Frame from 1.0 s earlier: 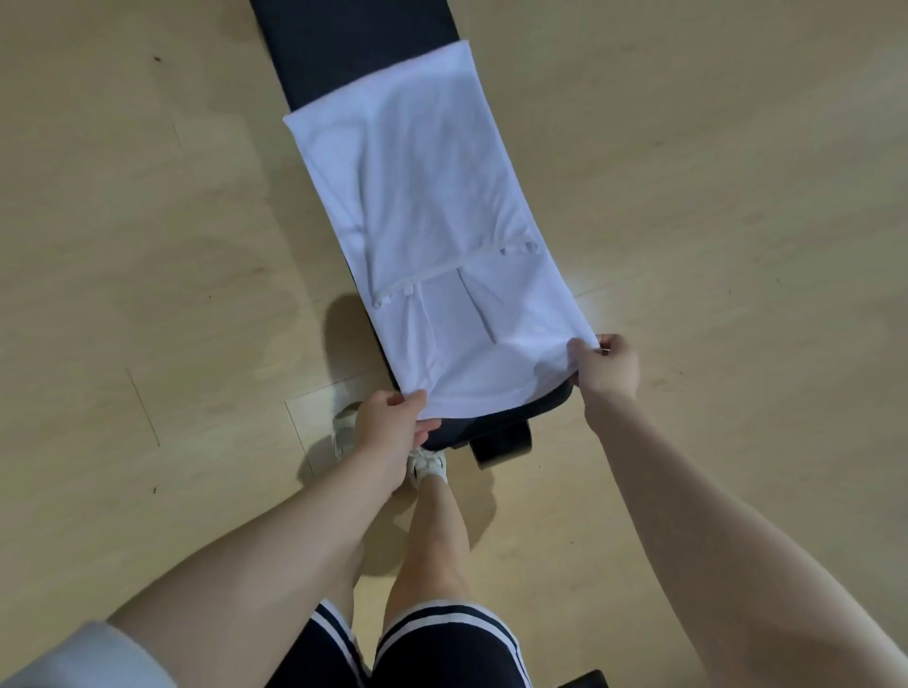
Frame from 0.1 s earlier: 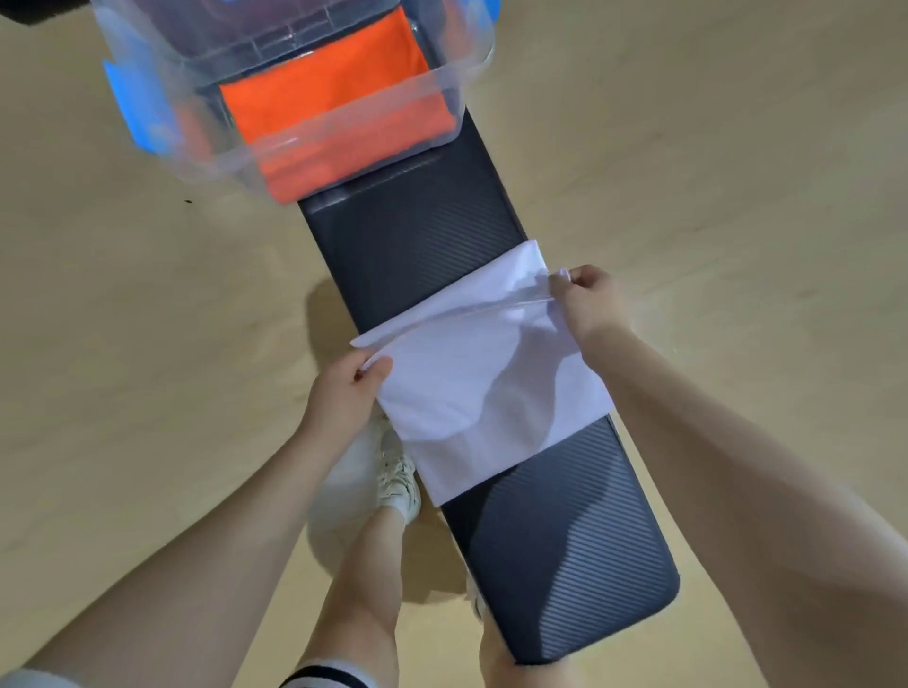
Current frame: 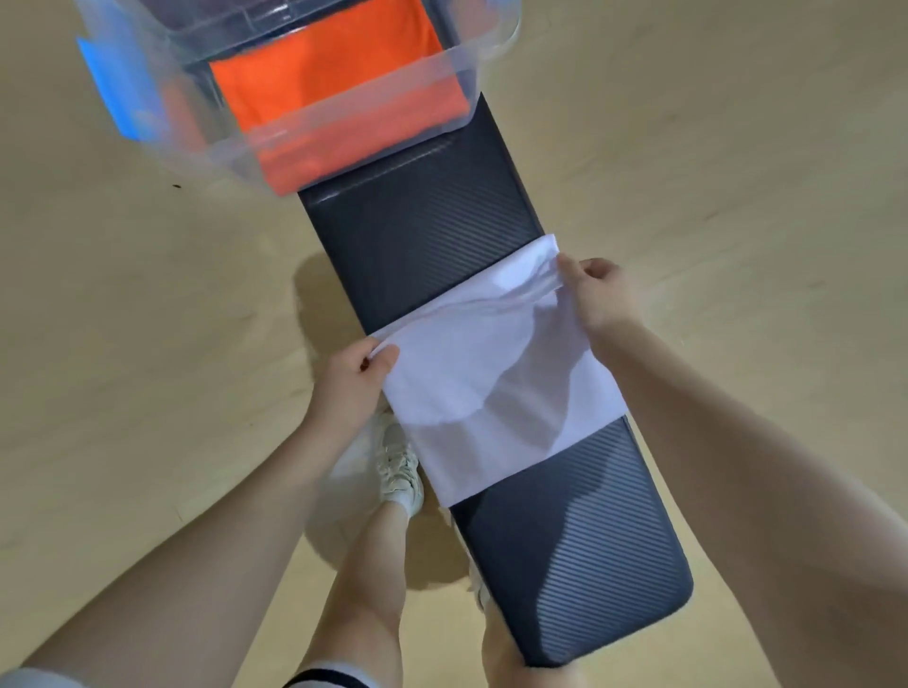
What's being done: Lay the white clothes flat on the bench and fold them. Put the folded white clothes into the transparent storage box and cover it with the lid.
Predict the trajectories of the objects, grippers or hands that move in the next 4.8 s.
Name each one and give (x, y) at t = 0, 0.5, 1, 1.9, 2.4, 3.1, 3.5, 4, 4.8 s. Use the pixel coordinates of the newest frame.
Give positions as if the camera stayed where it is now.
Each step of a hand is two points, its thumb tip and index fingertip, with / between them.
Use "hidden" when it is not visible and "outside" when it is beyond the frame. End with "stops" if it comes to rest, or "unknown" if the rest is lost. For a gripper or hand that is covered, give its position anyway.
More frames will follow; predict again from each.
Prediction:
white garment: (497, 372) (494, 364) (485, 353) (490, 389) (483, 392) (394, 105) (377, 124) (361, 120) (361, 120)
transparent box lid with blue handle: (234, 17) (234, 17) (234, 17) (234, 17) (234, 17) (234, 17) (234, 17) outside (338, 84)
left hand: (393, 346)/(382, 375) (471, 406)/(446, 337) (448, 443)/(397, 425) (372, 412)/(393, 419) (401, 366)/(390, 377) outside (208, 41)/(220, 71) outside outside
right hand: (556, 255)/(566, 283) (482, 345)/(491, 297) (623, 381)/(625, 372) (627, 364)/(618, 391) (562, 370)/(578, 375) outside outside outside outside

